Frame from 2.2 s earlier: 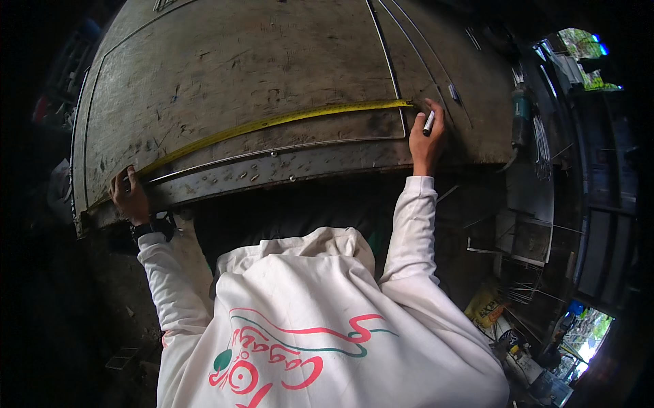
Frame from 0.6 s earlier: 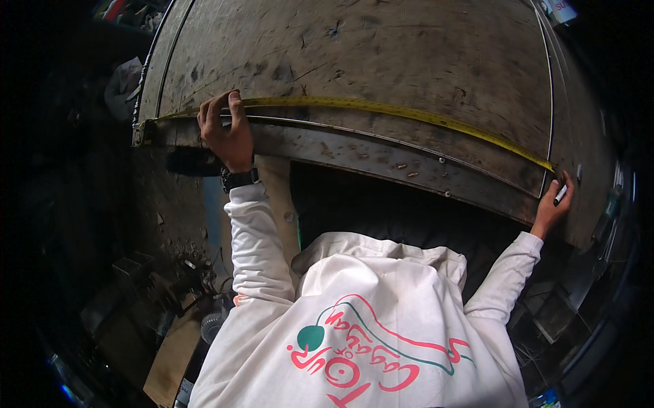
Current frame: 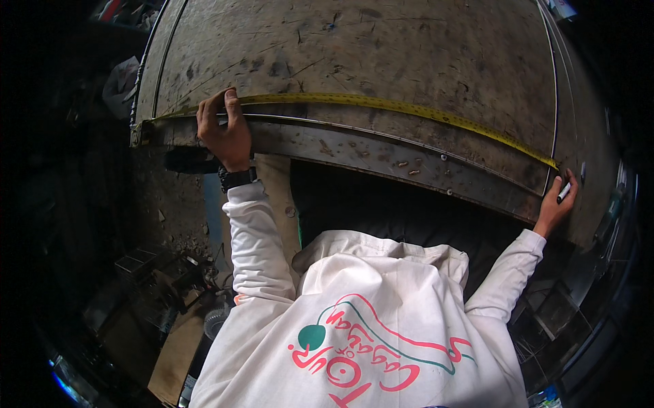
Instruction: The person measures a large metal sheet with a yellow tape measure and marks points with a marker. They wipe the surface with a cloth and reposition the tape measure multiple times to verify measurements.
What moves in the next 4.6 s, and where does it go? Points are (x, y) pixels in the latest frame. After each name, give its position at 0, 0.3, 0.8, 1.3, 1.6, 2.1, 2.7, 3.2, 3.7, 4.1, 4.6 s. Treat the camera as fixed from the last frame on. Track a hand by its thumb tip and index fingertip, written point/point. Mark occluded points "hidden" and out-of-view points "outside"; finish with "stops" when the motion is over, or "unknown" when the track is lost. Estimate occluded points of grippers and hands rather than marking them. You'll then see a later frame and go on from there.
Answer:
yellow tape measure: (368, 101) (370, 101) (371, 102) (370, 102) (373, 102) (372, 102) (372, 102) (375, 103) (380, 104) (431, 116) (431, 116)
white marker pen: (564, 192) (564, 191) (563, 192) (563, 192) (563, 192) (562, 191) (563, 191) (563, 192) (562, 192) (573, 207) (578, 177)
left hand: (229, 94)/(228, 89) (230, 95)/(229, 91) (229, 95)/(229, 89) (228, 95)/(228, 91) (228, 95)/(227, 91) (229, 94)/(227, 91) (227, 95)/(226, 89) (283, 117)/(279, 110) (343, 137)/(332, 133) (326, 143)/(320, 137) (320, 136)/(319, 131)
right hand: (560, 176)/(567, 170) (560, 176)/(567, 169) (559, 176)/(567, 169) (559, 176)/(566, 168) (559, 176)/(566, 169) (558, 176)/(566, 168) (558, 176)/(566, 168) (559, 176)/(566, 169) (559, 175)/(566, 169) (577, 192)/(575, 181) (574, 164)/(580, 161)

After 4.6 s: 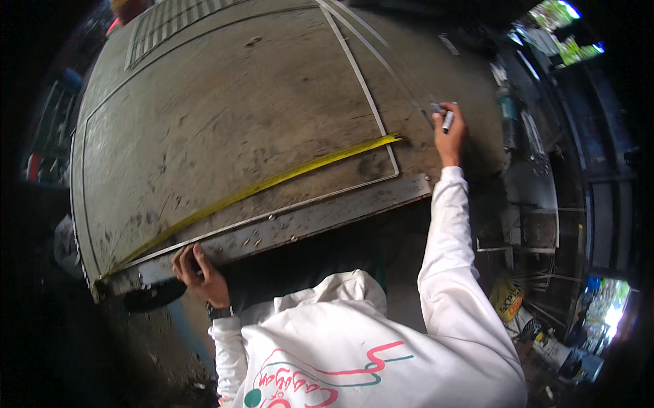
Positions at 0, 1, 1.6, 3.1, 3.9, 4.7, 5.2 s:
yellow tape measure: (255, 189) (224, 204) (228, 202) (237, 202) (237, 198) (243, 195) (255, 190)
white marker pen: (449, 120) (461, 158) stops
left hand: (197, 249)/(196, 246) (125, 257)/(124, 253) stops
right hand: (436, 114)/(440, 106) (450, 148)/(457, 139) (449, 148)/(456, 140) (451, 150)/(457, 141) (451, 148)/(457, 140) (449, 149)/(455, 141) (446, 150)/(452, 141)

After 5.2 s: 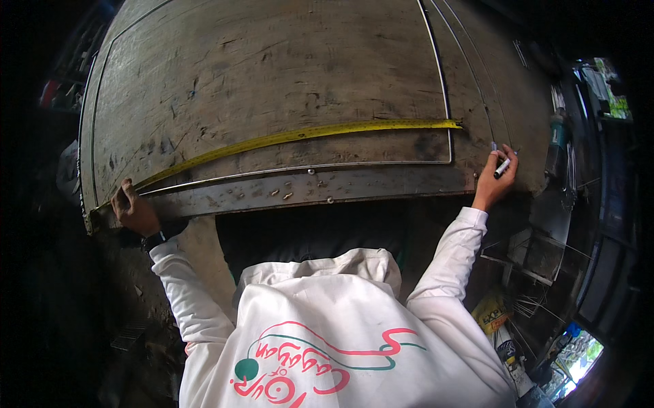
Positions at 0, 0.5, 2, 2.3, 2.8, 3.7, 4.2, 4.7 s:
yellow tape measure: (286, 137) (280, 137) (272, 138) (300, 127) stops
white marker pen: (503, 167) (503, 168) (505, 166) (503, 173) (453, 153) (455, 154) (453, 162) (522, 164)
left hand: (125, 184)/(126, 180) (127, 183)/(128, 179) (129, 181)/(130, 177) (165, 175)/(162, 168) (403, 171)/(408, 154) (424, 165)/(423, 160) (431, 165)/(421, 162) (434, 163)/(414, 161)
right hand: (495, 152)/(503, 146) (496, 152)/(503, 146) (497, 151)/(504, 146) (499, 154)/(507, 149) (444, 142)/(452, 133) (445, 137)/(451, 135) (444, 142)/(450, 140) (522, 150)/(514, 158)

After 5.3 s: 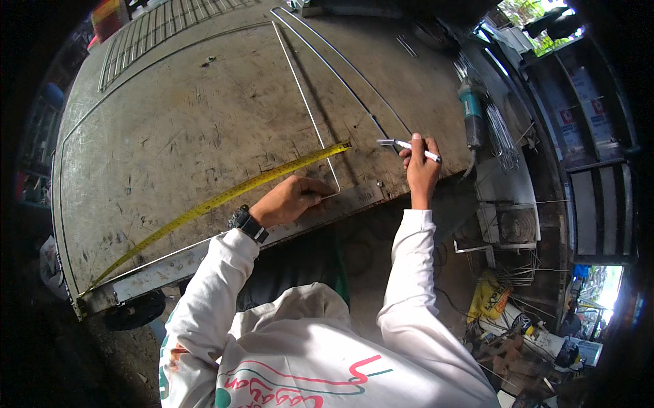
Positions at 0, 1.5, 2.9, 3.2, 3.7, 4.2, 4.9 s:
white marker pen: (417, 150) (367, 151) stops
rectangular bent metal rod frame: (227, 233) (230, 231) (226, 223) (229, 224) stops
left hand: (319, 199)/(331, 191) (333, 189)/(326, 193) (305, 197)/(291, 199) (302, 197)/(297, 201) (305, 196)/(301, 199) (296, 200)/(288, 205) (294, 202)/(278, 209)
right hand: (415, 134)/(410, 147) (387, 161)/(378, 136) (330, 172)/(335, 178) stops

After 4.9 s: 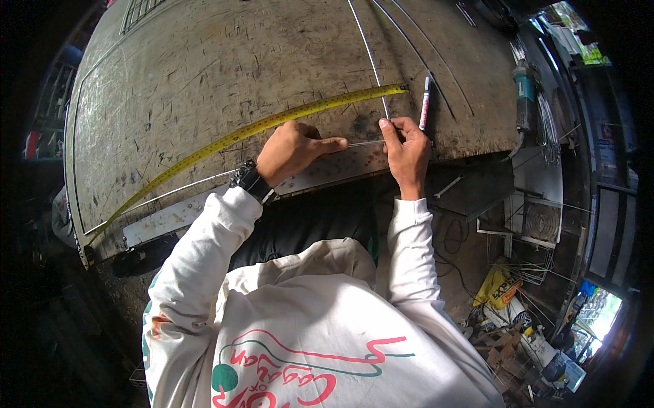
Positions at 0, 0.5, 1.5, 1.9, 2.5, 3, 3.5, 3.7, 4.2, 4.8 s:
rectangular bent metal rod frame: (261, 164) (248, 168) (251, 168) stops
left hand: (337, 147)/(316, 152) (334, 144)/(312, 155) (301, 153)/(292, 159) (312, 153)/(288, 165) (314, 153)/(291, 162) (313, 151)/(290, 164) (275, 162)/(278, 161) (282, 158)/(277, 160) (283, 160)/(276, 165) (290, 153)/(278, 166)

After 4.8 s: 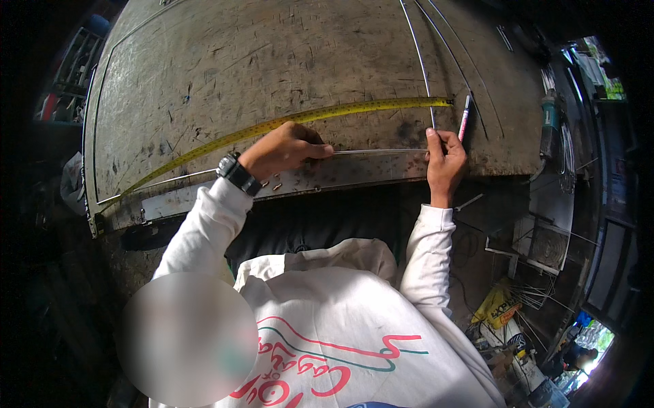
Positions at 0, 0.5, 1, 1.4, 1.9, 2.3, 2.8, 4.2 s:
rectangular bent metal rod frame: (294, 156) (292, 157) (292, 159) (292, 157) (270, 164) (264, 164) (261, 168) (337, 145)
left hand: (335, 148)/(318, 159) (342, 154)/(317, 157) (330, 156)/(317, 153) (300, 156)/(289, 156) (254, 171)/(243, 169) (254, 170)/(244, 168) (254, 173)/(244, 171) (380, 37)/(373, 35)
right hand: (429, 130)/(430, 137) (429, 132)/(429, 138) (428, 130)/(429, 138) (435, 128)/(433, 134) (345, 154)/(351, 150) (328, 156)/(348, 155) (320, 160)/(331, 163) (543, 66)/(540, 64)

